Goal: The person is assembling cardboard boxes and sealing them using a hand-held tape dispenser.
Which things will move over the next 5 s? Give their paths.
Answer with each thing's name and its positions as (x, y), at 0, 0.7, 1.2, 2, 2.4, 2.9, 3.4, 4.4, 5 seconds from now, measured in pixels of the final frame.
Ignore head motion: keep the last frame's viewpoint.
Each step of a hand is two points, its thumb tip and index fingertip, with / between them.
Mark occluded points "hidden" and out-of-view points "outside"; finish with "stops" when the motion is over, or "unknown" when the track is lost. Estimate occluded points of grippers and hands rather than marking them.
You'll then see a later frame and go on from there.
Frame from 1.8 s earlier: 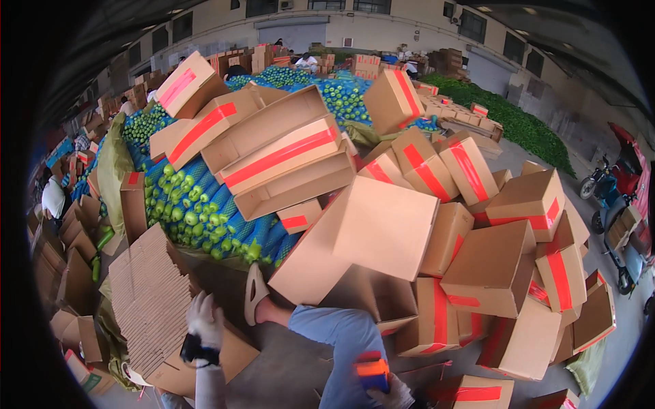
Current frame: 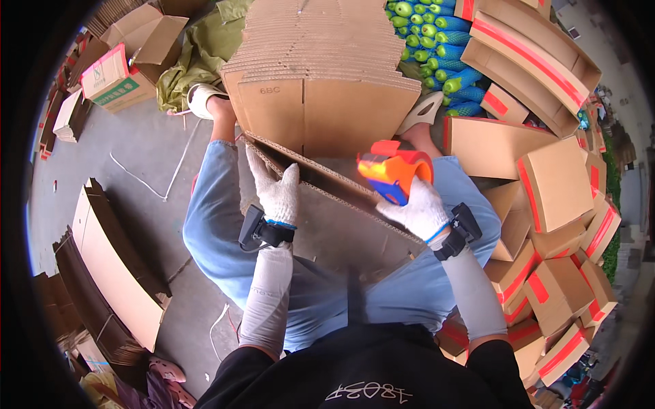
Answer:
blue and orange tape dispenser: (394, 172) (463, 174) (389, 168) (442, 207) (415, 206) (426, 198) (405, 173) (375, 169) (422, 184)
brown cardboard box: (327, 189) (335, 169) (348, 169) (353, 173) (366, 177) (358, 184) (360, 187) (376, 190) (377, 187)
left hand: (293, 167)/(251, 141) (267, 174)/(262, 144) (322, 167)/(320, 159) (353, 172)/(330, 169) (372, 130)/(367, 97) (369, 183)/(358, 147) (351, 169)/(340, 149) (316, 170)/(311, 179) (345, 151)/(319, 140)
right hand: (380, 203)/(391, 169) (465, 175)/(453, 162) (411, 166)/(393, 157) (470, 217)/(437, 195) (430, 236)/(408, 220) (446, 217)/(423, 210) (428, 177)/(416, 179) (384, 170)/(383, 171) (419, 184)/(426, 188)

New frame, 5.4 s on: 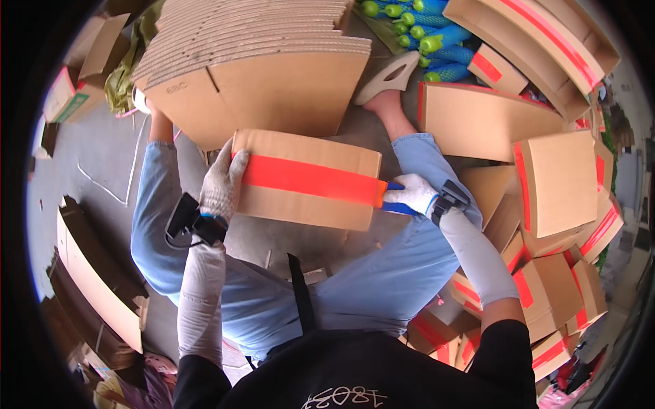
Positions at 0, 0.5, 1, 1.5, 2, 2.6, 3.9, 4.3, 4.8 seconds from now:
blue and orange tape dispenser: (394, 197) (357, 196) (375, 175) hidden (413, 245) (427, 168) (378, 165) (445, 189) (352, 193)
brown cardboard box: (305, 180) (275, 182) (267, 181) (616, 146) (601, 105) stops
brown cardboard box: hidden hidden hidden hidden (256, 101) (273, 185) (262, 200) (293, 176) (306, 179)
left hand: (240, 153)/(231, 139) (231, 152)/(232, 150) (223, 170)/(228, 166) (615, 130)/(613, 77) (218, 84)/(220, 50) (242, 195)/(241, 175) (195, 236)/(185, 185) (207, 191)/(201, 151) (232, 177)/(232, 147)
right hand: (382, 194)/(391, 193) (374, 173)/(386, 177) (376, 181)/(381, 187) (635, 277)/(636, 276) (417, 254)/(411, 234) (388, 203)/(428, 174) (345, 193)/(389, 175) (431, 197)/(438, 179) (366, 217)/(356, 177)

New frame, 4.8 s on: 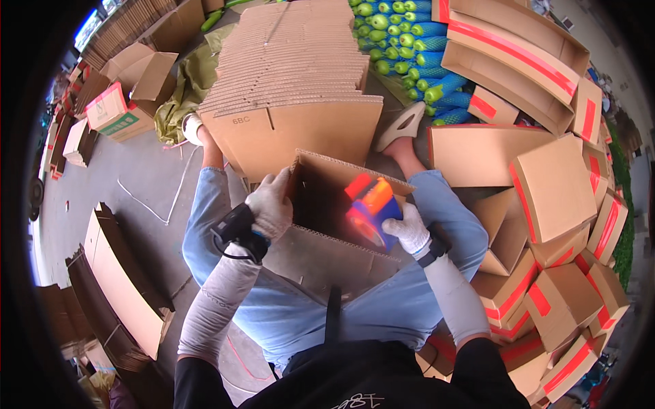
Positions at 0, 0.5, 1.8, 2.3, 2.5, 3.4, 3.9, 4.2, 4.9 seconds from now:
blue and orange tape dispenser: (374, 211) (384, 215) (375, 216) (375, 221) (383, 221) (420, 201) (403, 223) (393, 221) (386, 187)
brown cardboard box: (338, 204) (336, 210) (328, 233) (329, 244) (331, 242) (315, 215) (344, 184) (345, 186) (338, 190)
left hand: (280, 196)/(282, 172) (299, 213)/(290, 205) (284, 286)/(289, 265) (330, 281)/(316, 268) (337, 280)/(327, 266) (305, 248)/(257, 232) (305, 189)/(287, 151) (352, 182)/(343, 140) (352, 218)/(340, 177)
right hand: (385, 226)/(377, 201) (413, 221)/(391, 200) (407, 203)/(379, 194) (400, 212)/(375, 201) (411, 215)/(387, 201) (441, 190)/(422, 181) (420, 210)/(408, 206) (413, 228)/(398, 212) (396, 191)/(393, 182)

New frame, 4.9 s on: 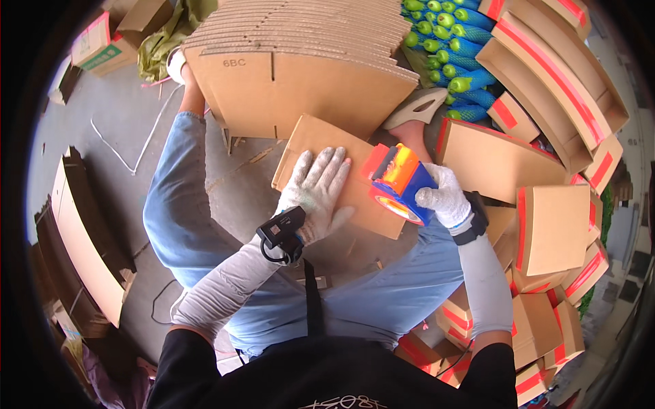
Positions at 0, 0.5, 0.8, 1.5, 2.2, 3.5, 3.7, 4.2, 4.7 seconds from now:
blue and orange tape dispenser: (399, 184) (388, 182) (385, 178) (382, 180) (377, 222) (501, 289) (612, 329) (417, 283) (434, 211)
brown cardboard box: (343, 176) (309, 179) (309, 179) (354, 184) (322, 181) (461, 196) (629, 191) (603, 228) (603, 228)
brown cardboard box: hidden hidden hidden hidden hidden hidden hidden (317, 101) (295, 131)
left hand: (350, 207)/(345, 157) (345, 152)/(362, 155) (229, 125)/(243, 123) (324, 151)/(299, 127) (255, 140)/(250, 126) (334, 182)/(337, 152) (589, 190)/(596, 145) (274, 79)/(284, 43) (266, 124)/(259, 106)
right hand: (412, 194)/(407, 178) (392, 191)/(394, 181) (386, 185)/(390, 179) (372, 180)/(396, 180) (369, 221)/(376, 212) (490, 311)/(499, 294) (601, 335)/(599, 339) (434, 292)/(423, 274) (420, 236)/(424, 202)

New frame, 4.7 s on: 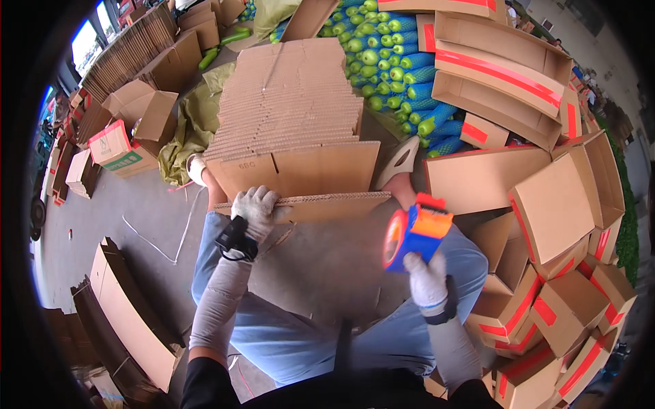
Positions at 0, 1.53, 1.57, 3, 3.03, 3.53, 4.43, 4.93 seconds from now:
blue and orange tape dispenser: (416, 233) (420, 217) (421, 214) (365, 233) (355, 236) (371, 253) (338, 236) (344, 233)
brown cardboard box: (307, 208) (336, 251) (338, 249) (322, 238) (320, 238) (317, 238) (311, 245) (297, 249)
left hand: (284, 206)/(276, 193) (269, 245)/(271, 221) (269, 248)/(272, 222) (331, 267)/(299, 274) (331, 264)/(299, 272) (315, 241)/(320, 217) (284, 251)/(278, 235) (304, 231)/(317, 224)
right hand: (408, 254)/(409, 230) (394, 235)/(421, 228) (392, 231)/(420, 224) (375, 239)/(361, 224) (363, 244)/(354, 227) (385, 259)/(375, 246) (342, 235)/(345, 228) (348, 236)/(352, 227)

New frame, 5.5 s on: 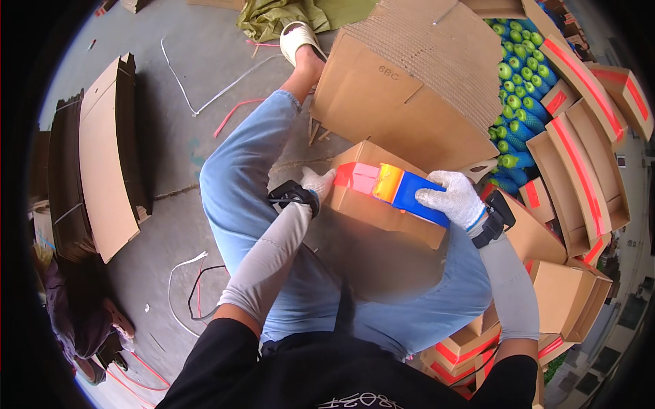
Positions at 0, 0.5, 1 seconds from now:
blue and orange tape dispenser: (411, 194) (411, 190) (449, 237)
left hand: (334, 167)/(321, 167) (369, 169)/(347, 145) (355, 168)/(344, 148)
right hand: (417, 196)/(421, 192) (394, 187)/(421, 187) (447, 235)/(457, 233)

